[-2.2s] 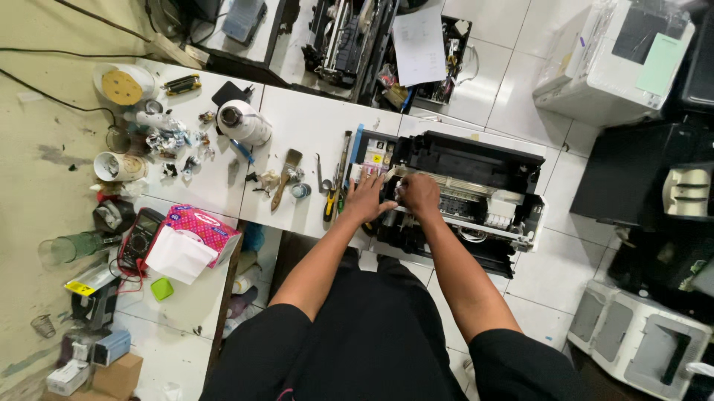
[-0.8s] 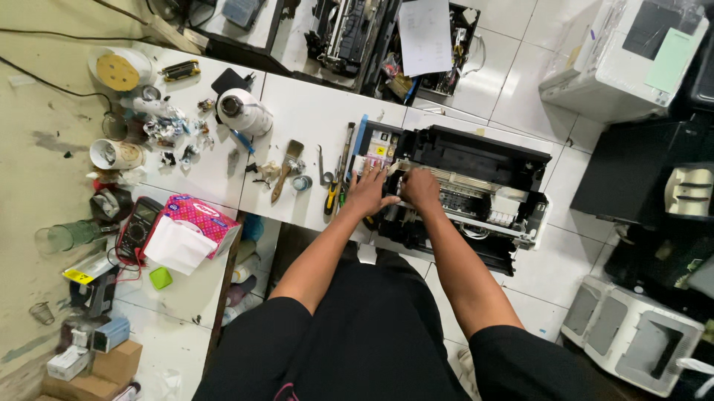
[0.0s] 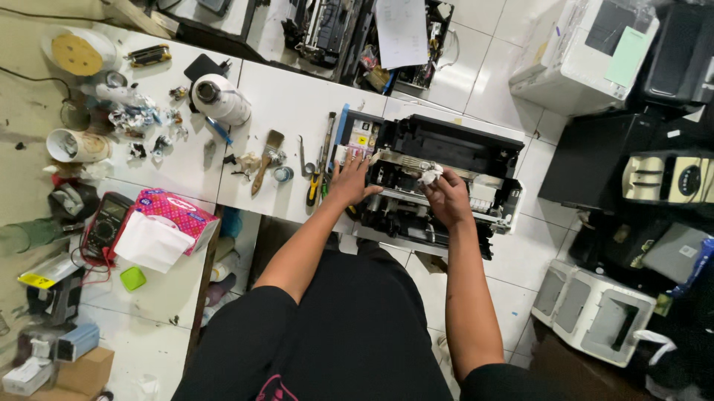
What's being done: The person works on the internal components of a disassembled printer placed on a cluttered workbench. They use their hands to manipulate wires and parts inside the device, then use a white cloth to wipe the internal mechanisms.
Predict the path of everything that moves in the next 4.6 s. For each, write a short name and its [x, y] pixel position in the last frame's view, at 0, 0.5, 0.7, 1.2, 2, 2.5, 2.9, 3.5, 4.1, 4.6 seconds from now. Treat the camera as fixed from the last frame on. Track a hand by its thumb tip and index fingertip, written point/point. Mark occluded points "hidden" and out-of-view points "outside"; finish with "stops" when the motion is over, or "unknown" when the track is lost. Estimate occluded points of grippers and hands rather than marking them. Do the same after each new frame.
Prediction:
crumpled white cloth: [431, 173] [449, 180] [423, 179] [385, 170] [384, 177] [386, 174] [383, 178] stops
right hand: [431, 175]/[433, 170] [449, 184]/[460, 156] [426, 181]/[426, 168] [385, 172]/[386, 164] [384, 179]/[381, 174] [385, 179]/[381, 175] [391, 186]/[380, 179] [390, 185]/[381, 177] [388, 185]/[379, 180] [381, 182]/[378, 175]

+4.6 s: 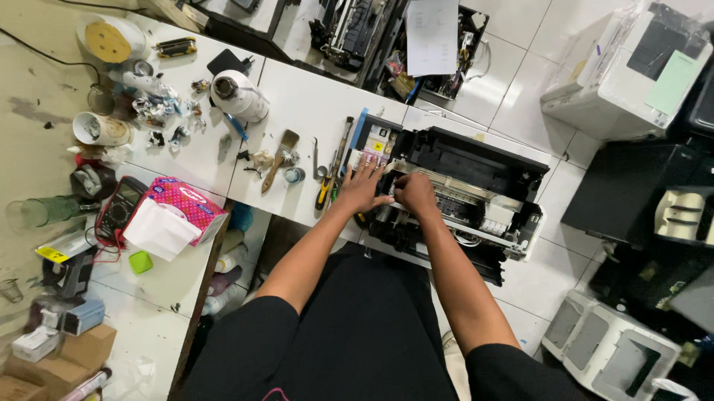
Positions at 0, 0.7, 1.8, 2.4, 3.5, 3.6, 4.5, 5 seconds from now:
crumpled white cloth: [396, 186] [398, 184] [395, 184] [394, 189] hidden hidden hidden [460, 171]
right hand: [396, 190]/[393, 182] [396, 190]/[396, 185] [397, 185]/[393, 181] [395, 193]/[396, 188] [399, 191]/[396, 188] [398, 190]/[396, 188] [398, 184]/[400, 183] [463, 174]/[469, 170]

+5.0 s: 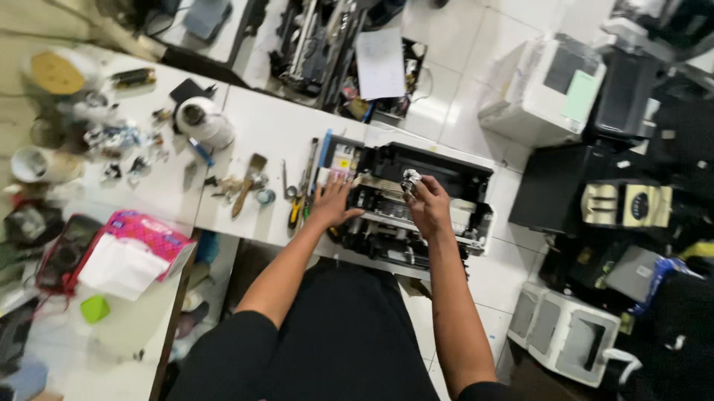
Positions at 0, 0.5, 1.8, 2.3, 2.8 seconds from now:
crumpled white cloth: [411, 180] [470, 195] [374, 206] [355, 207] [357, 207]
left hand: [364, 211]/[350, 181] [358, 213]/[342, 182] [345, 234]/[348, 212] [344, 222]/[347, 215] [345, 218]/[348, 217]
right hand: [414, 183]/[418, 179] [474, 199]/[470, 191] [376, 205]/[378, 198] [359, 207]/[357, 204] [357, 208]/[356, 206]

